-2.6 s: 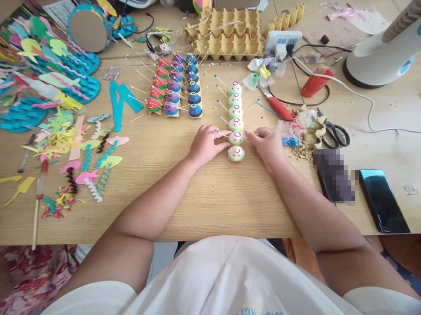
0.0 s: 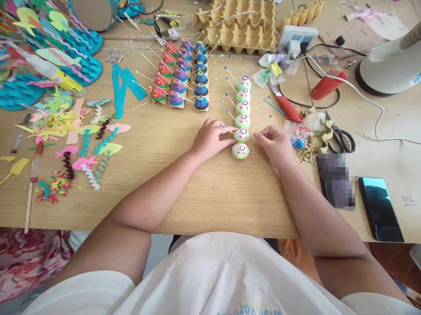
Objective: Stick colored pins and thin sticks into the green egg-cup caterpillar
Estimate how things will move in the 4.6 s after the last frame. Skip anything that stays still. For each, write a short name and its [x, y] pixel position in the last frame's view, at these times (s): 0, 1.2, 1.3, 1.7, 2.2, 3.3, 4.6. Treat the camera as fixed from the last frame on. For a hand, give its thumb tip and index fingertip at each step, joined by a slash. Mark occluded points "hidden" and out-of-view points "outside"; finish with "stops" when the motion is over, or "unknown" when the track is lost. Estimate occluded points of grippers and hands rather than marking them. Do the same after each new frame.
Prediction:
left hand: [235, 139]/[237, 129] [235, 139]/[237, 129] [235, 139]/[237, 129] [235, 138]/[232, 127] [216, 129]/[219, 122] [219, 124]/[218, 108] [242, 142]/[241, 138]
right hand: [252, 134]/[260, 139] [251, 136]/[257, 135] [253, 137]/[258, 132] [263, 135]/[271, 126] [277, 127]/[283, 123] [265, 137]/[264, 136] [271, 123]/[264, 130]

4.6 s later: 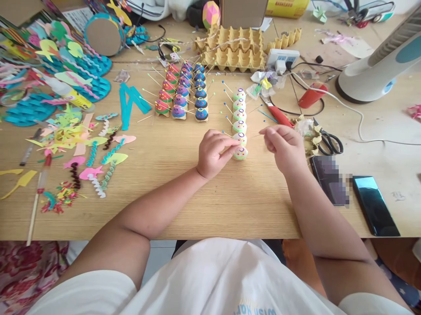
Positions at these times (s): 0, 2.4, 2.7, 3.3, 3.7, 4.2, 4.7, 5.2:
clear bag of toothpicks: hidden hidden [262, 135] [251, 145] [252, 153] [249, 156] [246, 151] [253, 146]
left hand: [240, 147]/[239, 144] [241, 146]/[244, 144] [242, 150]/[242, 148] [241, 148]/[237, 154] [247, 159]/[243, 160] [248, 160]/[242, 164] [243, 152]/[236, 158] [248, 161]/[243, 161]

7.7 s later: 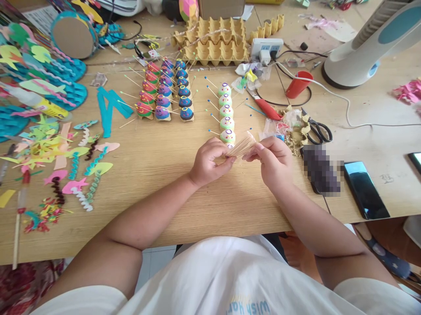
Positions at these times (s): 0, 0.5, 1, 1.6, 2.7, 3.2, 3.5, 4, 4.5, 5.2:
clear bag of toothpicks: [242, 145] [240, 144] [240, 143] [241, 147] [243, 144] [274, 120] [329, 55] [304, 69] [306, 70] [303, 75]
left hand: [236, 157]/[232, 159] [234, 156]/[231, 159] [234, 156]/[230, 160] [236, 157]/[231, 161] [234, 157]/[229, 161] [233, 151]/[237, 146] [226, 147]/[234, 142] [226, 146]/[234, 141] [226, 147]/[234, 140] [232, 149]/[231, 145]
right hand: [256, 143]/[255, 153] [265, 135]/[261, 141] [252, 141]/[252, 143] [254, 142]/[255, 147] [292, 113]/[282, 129] [285, 121]/[288, 122] [340, 48]/[338, 59] [312, 62]/[318, 69] [329, 62]/[335, 54] [246, 142]/[241, 148]

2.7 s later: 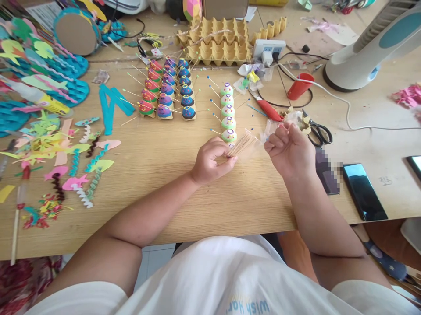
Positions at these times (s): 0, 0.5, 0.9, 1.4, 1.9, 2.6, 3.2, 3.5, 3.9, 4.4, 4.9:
clear bag of toothpicks: [245, 144] [277, 120] [331, 58] [306, 71] [309, 72] [306, 77] stops
left hand: [236, 156]/[231, 161] [235, 150]/[239, 146] [228, 147]/[236, 142] [228, 146]/[236, 141] [228, 146]/[237, 140] [234, 149]/[233, 145] [233, 148]/[233, 146] [232, 146]/[233, 144] [239, 156]/[239, 153] [238, 156]/[240, 149] [238, 157]/[237, 155]
right hand: [294, 114]/[284, 130] [287, 121]/[291, 123] [342, 52]/[340, 62] [314, 65]/[320, 72] [331, 65]/[337, 58] [248, 141]/[243, 148] [241, 149]/[236, 153] [241, 149]/[236, 153] [239, 153]/[237, 156] [240, 151]/[242, 157] [242, 153]/[243, 158]

